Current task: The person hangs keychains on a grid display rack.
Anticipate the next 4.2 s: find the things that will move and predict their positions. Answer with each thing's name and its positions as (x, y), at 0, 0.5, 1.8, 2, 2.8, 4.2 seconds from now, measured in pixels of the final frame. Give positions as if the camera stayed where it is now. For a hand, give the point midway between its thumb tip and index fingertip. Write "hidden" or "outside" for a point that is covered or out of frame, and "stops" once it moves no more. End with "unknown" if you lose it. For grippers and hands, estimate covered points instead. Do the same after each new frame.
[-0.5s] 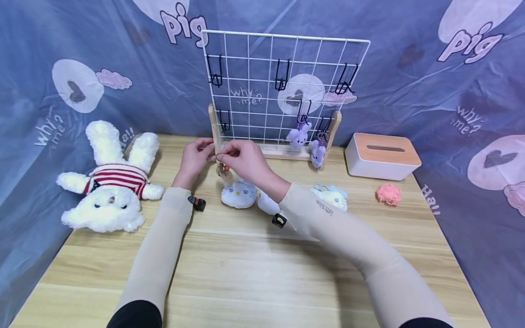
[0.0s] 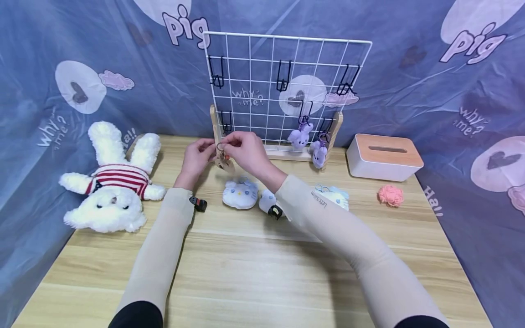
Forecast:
small brown animal keychain: (224, 163) (223, 154) (226, 148) (227, 148) (225, 147) (230, 145)
right hand: (225, 144) (226, 135) (231, 129) (231, 128) (233, 131) (299, 154)

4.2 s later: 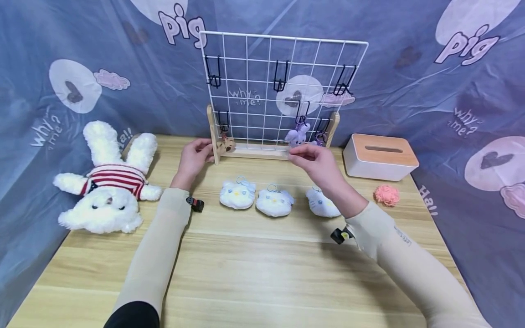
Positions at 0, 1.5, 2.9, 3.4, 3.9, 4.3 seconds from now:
right hand: (296, 154) (331, 184) (331, 191) (331, 186) (337, 185) (340, 178)

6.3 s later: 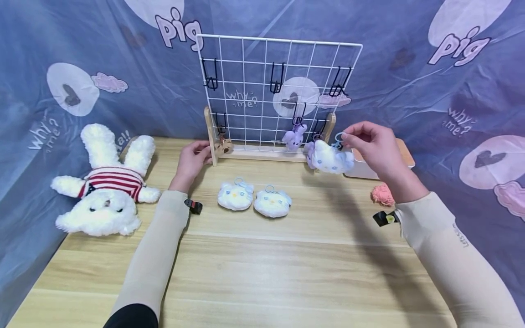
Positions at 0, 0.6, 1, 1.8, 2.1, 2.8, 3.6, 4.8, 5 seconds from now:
white plush cat keychain: (332, 159) (335, 139) (335, 125) (335, 121) stops
right hand: (352, 134) (355, 109) (358, 93) (354, 87) (352, 86) (350, 83) (352, 85) (346, 112) (336, 124)

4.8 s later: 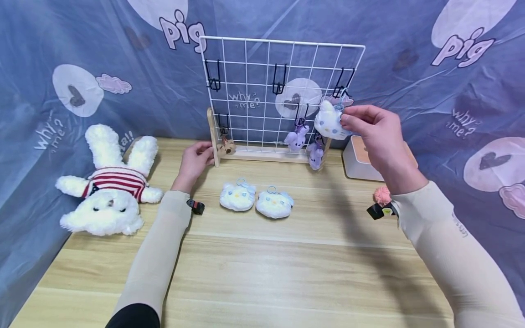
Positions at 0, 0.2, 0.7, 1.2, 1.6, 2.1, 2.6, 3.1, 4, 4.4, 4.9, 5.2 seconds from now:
right hand: (349, 113) (338, 125) (311, 155) (296, 171) (289, 177) (283, 183) (278, 186) (277, 191) (279, 190) (280, 184) (283, 179) (284, 179)

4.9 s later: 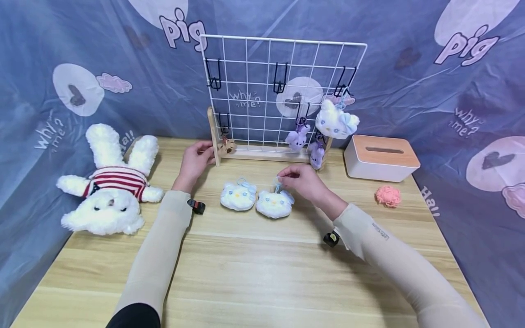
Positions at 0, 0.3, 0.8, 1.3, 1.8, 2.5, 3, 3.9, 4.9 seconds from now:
white plush cat keychain: (274, 204) (275, 205) (275, 202) (276, 186) (275, 177) (274, 170) (275, 153) (280, 125) (278, 119)
right hand: (284, 179) (285, 178) (285, 179) (285, 171) (284, 158) (283, 147) (283, 126) (287, 87) (288, 82)

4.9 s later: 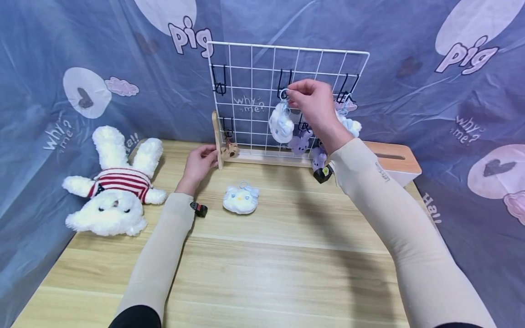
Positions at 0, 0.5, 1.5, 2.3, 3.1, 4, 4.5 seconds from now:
right hand: (292, 88) (291, 87) (296, 99) (283, 133) (264, 158) (253, 174) (249, 182)

